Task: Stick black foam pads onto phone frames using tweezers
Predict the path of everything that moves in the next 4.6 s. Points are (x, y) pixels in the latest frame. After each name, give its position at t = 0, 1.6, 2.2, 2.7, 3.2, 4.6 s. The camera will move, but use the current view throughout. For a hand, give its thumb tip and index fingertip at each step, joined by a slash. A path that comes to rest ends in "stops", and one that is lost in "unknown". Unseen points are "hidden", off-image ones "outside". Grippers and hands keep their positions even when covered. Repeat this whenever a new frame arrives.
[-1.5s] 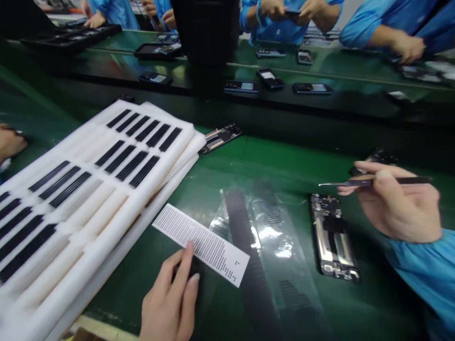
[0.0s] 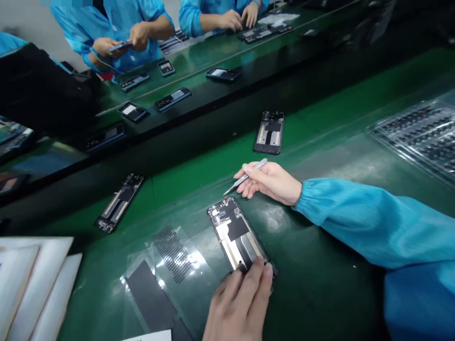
black tweezers: (245, 176) hidden hidden hidden (204, 227) (119, 243)
black phone frame: (240, 242) (203, 176) stops
black phone frame: (119, 202) (135, 205) (137, 200) (162, 239) (203, 302) (203, 302)
small black plastic module: hidden hidden outside outside hidden (135, 323)
right hand: (243, 167)/(237, 180) (145, 196)/(164, 196) (159, 177)/(151, 188) unknown

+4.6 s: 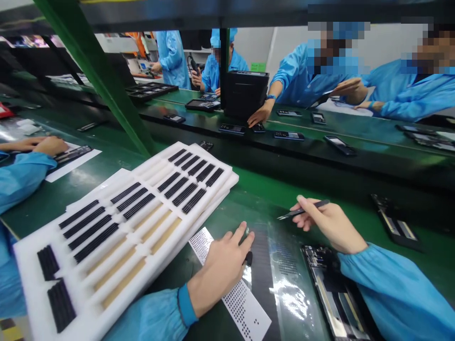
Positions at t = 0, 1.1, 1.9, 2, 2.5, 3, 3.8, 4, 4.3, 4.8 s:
black tweezers: (304, 209) (288, 223) (282, 234) (283, 234) (308, 220) (304, 219) (329, 237) (329, 238) (330, 240) (333, 244)
small black plastic module: (248, 258) (232, 232) (241, 245) (241, 245) (235, 236) (246, 238) (269, 241) (274, 242) (278, 241) (279, 244)
left hand: (237, 258)/(252, 233) (240, 229)/(245, 225) (235, 222)/(253, 230) (241, 226)/(254, 231) (246, 232)/(247, 222) (254, 247)/(272, 223) (280, 245)/(280, 237) (285, 246)/(287, 241) (292, 247)/(297, 237) (289, 243)/(297, 237)
right hand: (293, 199)/(289, 214) (284, 215)/(270, 211) (276, 227)/(264, 221) (276, 227)/(264, 221) (304, 211)/(294, 219) (300, 211)/(291, 218) (324, 229)/(307, 229) (323, 230)/(306, 231) (323, 233)/(306, 234) (321, 237)/(306, 236)

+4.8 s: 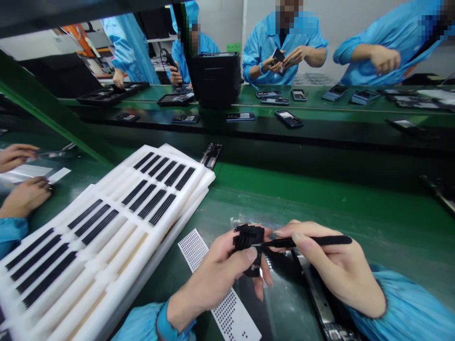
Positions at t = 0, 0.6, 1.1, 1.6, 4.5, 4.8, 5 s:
black tweezers: (304, 242) (327, 192) (258, 301) (263, 298) (350, 209) (358, 209) (363, 208)
small black plastic module: (250, 248) (227, 241) hidden hidden hidden (338, 312) (361, 327)
white sheet of black foam dots: (219, 289) (219, 289) (220, 292) (221, 291) (215, 277) stops
left hand: (260, 246)/(271, 235) (235, 249)/(242, 234) outside/(229, 337) outside/(236, 318) unknown
right hand: (292, 235)/(277, 236) (320, 188)/(305, 192) (248, 308)/(239, 311) (258, 301)/(248, 304) (350, 204)/(336, 206) (363, 203)/(340, 206) (370, 200)/(343, 205)

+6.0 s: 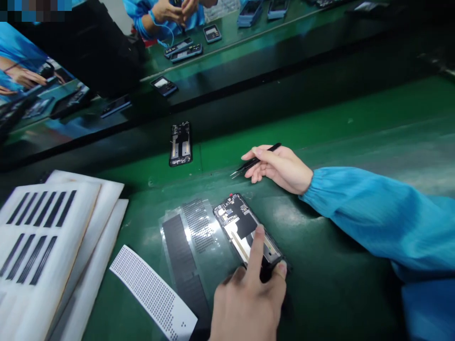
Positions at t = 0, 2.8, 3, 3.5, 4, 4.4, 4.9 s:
black tweezers: (255, 161) (158, 217) (156, 212) (165, 216) (99, 277) outside outside
small black plastic module: hidden outside (164, 276) (180, 252) (101, 310) outside outside
left hand: (262, 282)/(278, 265) outside/(132, 310) (140, 293)/(157, 248) (166, 261)/(179, 228) (69, 298)/(127, 265) outside/(86, 325) outside/(75, 340)
right hand: (249, 149)/(244, 160) (128, 185)/(165, 208) (125, 203)/(166, 208) (139, 216)/(174, 213) (69, 271)/(102, 260) outside/(71, 317) outside/(57, 333)

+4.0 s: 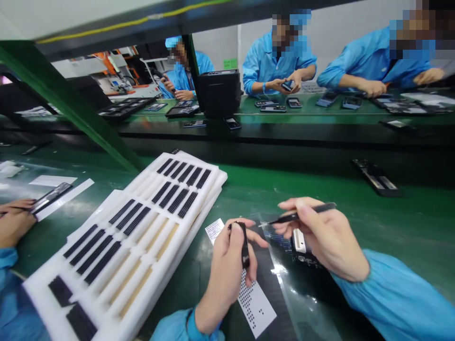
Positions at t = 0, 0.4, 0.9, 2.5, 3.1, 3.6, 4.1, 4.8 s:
black tweezers: (299, 215) (291, 240) (295, 244) hidden hidden (401, 239) (287, 204) (285, 202)
small black plastic module: (243, 244) (246, 271) (248, 277) hidden hidden (241, 276) (238, 268) (267, 234)
open phone with battery: hidden hidden hidden (313, 129) (345, 202) (395, 319) stops
clear phone back cover with camera rings: hidden hidden hidden (319, 121) (352, 189) (420, 327) stops
left hand: (237, 225)/(252, 226) (232, 242)/(259, 243) (232, 244)/(261, 247) unknown
right hand: (292, 204)/(276, 210) (285, 227)/(267, 231) (289, 231)/(269, 233) (324, 133)/(316, 138) unknown

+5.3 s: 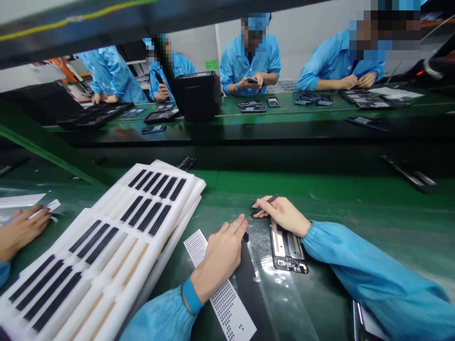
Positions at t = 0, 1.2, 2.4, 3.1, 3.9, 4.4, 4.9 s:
black tweezers: (263, 206) (341, 291) (442, 285) (431, 277) (428, 276) (424, 286) (375, 237)
small black plastic module: (245, 238) (263, 296) (310, 318) outside hidden hidden hidden
clear phone back cover with camera rings: (373, 322) (373, 322) (392, 296) (384, 289) (390, 293) (391, 302) (419, 340)
left hand: (237, 240)/(247, 221) (268, 291)/(281, 285) (301, 322)/(315, 310) outside (351, 339)/outside outside/(383, 326) (221, 322)/(240, 293)
right hand: (258, 198)/(255, 209) (325, 275)/(298, 276) (407, 280)/(418, 301) (399, 273)/(433, 311) (401, 273)/(434, 312) (408, 286)/(438, 328) (348, 218)/(327, 240)

